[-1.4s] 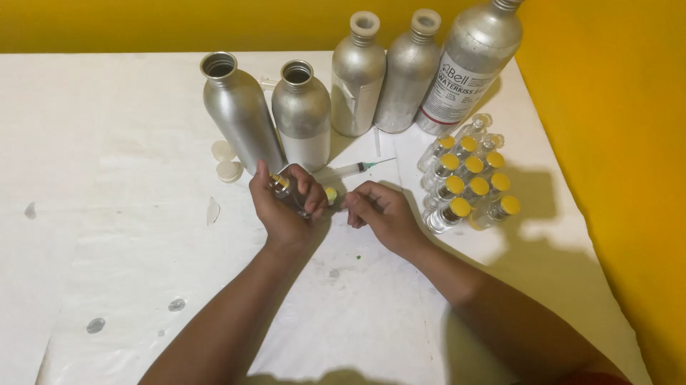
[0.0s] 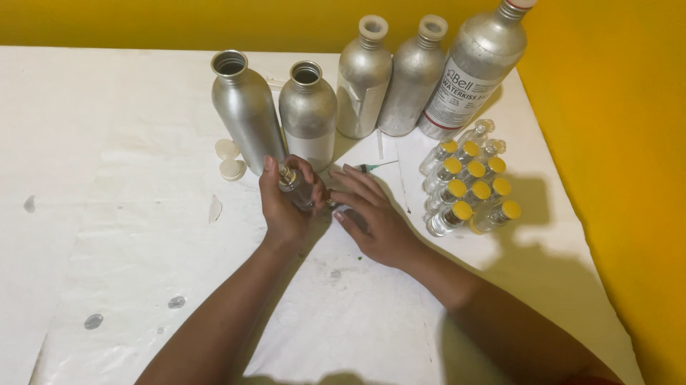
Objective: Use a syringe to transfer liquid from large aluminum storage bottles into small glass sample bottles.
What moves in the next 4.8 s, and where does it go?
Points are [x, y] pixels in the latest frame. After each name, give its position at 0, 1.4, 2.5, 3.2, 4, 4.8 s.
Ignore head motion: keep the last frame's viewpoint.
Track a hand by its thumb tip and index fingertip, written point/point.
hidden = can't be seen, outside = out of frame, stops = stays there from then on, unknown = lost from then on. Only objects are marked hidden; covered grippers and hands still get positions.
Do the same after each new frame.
small glass sample bottle: [297, 189] [350, 192] [351, 193] [350, 196] [392, 244] [475, 231]
gold bottle cap: [333, 202] hidden [363, 180] [369, 186] [409, 223] [495, 219]
left hand: [262, 157]/[307, 177] [372, 206]/[364, 177] [371, 204]/[362, 174] [368, 201]/[361, 175] [387, 249]/[383, 207] [363, 224]/[371, 196]
right hand: [337, 211]/[325, 195] [369, 187]/[369, 163] [360, 190]/[361, 164] [350, 195]/[370, 169] [404, 235]/[407, 217] [491, 235]/[493, 219]

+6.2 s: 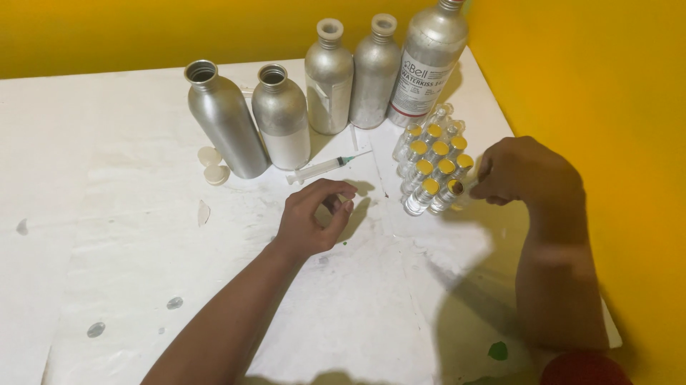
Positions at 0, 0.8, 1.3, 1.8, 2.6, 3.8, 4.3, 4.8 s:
small glass sample bottle: [472, 185] [342, 188] [336, 184] [331, 184] [337, 184] [333, 189] [332, 186] [338, 188]
gold cap with spray pump: hidden [344, 172] [338, 167] stops
left hand: [348, 205]/[350, 194] [347, 194]/[335, 168] [345, 186]/[328, 173] [337, 190]/[325, 157] [335, 175]/[339, 163] [329, 180]/[330, 156] [313, 167]/[316, 157] [320, 171]/[318, 158]
right hand: [481, 197]/[489, 196] [341, 187]/[344, 163] [334, 185]/[342, 160] [332, 187]/[338, 163] [335, 190]/[336, 163] [332, 192]/[340, 159] [333, 190]/[342, 165] [334, 193]/[339, 167]

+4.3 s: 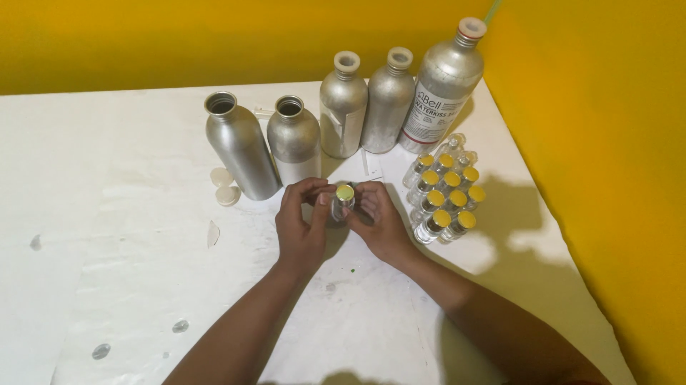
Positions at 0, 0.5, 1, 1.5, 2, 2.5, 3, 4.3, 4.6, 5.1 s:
gold cap with spray pump: [344, 195] [345, 198] [346, 196] [350, 197] [348, 196] [347, 195] [345, 197] [280, 189] [230, 179] [239, 202]
left hand: [325, 195]/[328, 183] [332, 198]/[330, 185] [334, 200]/[333, 184] [331, 200]/[331, 188] [331, 201]/[332, 185] [332, 200]/[332, 187] [333, 199]/[331, 184] [293, 189]/[268, 185] [238, 176]/[217, 173] [217, 181]/[214, 191]

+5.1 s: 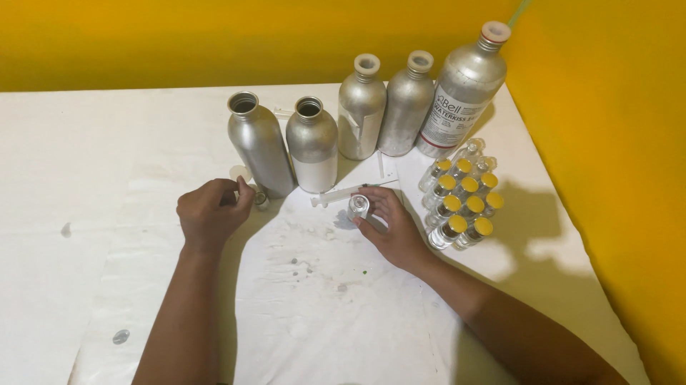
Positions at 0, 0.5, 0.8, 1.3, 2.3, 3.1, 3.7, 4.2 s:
plastic syringe with needle: [341, 194] [341, 194] [341, 194] [343, 192] [336, 178] [286, 114] [315, 91] [297, 42]
left hand: [238, 177]/[235, 187] [250, 175]/[243, 179] [315, 205]/[306, 202] [327, 211]/[315, 193] [308, 193]/[306, 186] [241, 159]/[227, 147] [264, 112]/[248, 99] [242, 40]/[219, 26]

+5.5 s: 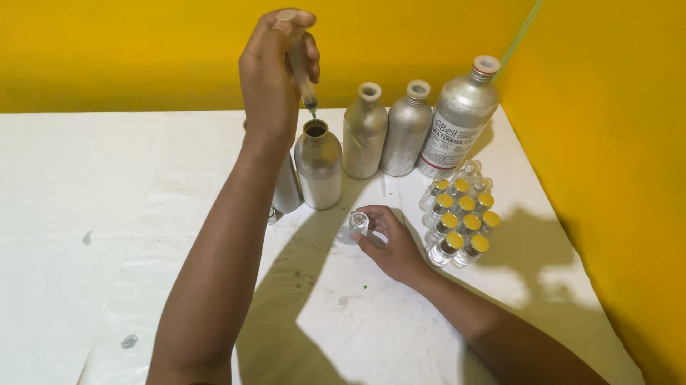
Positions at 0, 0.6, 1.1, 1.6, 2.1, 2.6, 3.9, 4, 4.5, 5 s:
plastic syringe with needle: [300, 70] [303, 71] [306, 75] [308, 78] [312, 78] [310, 77] stops
left hand: [281, 29]/[312, 21] [283, 33]/[312, 33] [288, 38]/[316, 39] [292, 43]/[321, 43] [301, 43]/[329, 43] [293, 45]/[323, 34] [291, 45]/[320, 25] stops

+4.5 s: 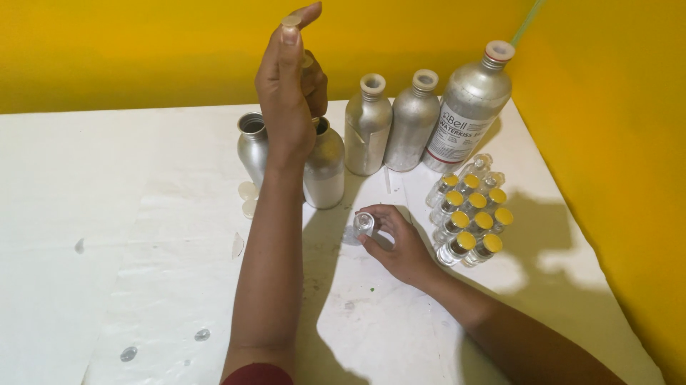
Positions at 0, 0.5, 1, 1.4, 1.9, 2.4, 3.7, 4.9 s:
small glass sample bottle: [362, 226] [362, 226] [361, 226] [361, 226] [361, 226] [360, 224] [366, 218] [384, 227]
plastic syringe with needle: [307, 77] [309, 78] [313, 77] [303, 74] [299, 74] [344, 168] [333, 179] [330, 181]
left hand: [285, 38]/[316, 13] [288, 37]/[317, 10] [292, 37]/[325, 21] [275, 39]/[307, 18] [268, 42]/[303, 15] [334, 174]/[348, 152] [292, 132]/[322, 187] [279, 135]/[308, 184]
right hand: [363, 241]/[365, 214] [363, 242]/[365, 214] [362, 242]/[364, 214] [362, 241]/[364, 214] [362, 241]/[364, 214] [359, 241]/[362, 212] [356, 232]/[363, 201] [399, 199]/[366, 202]

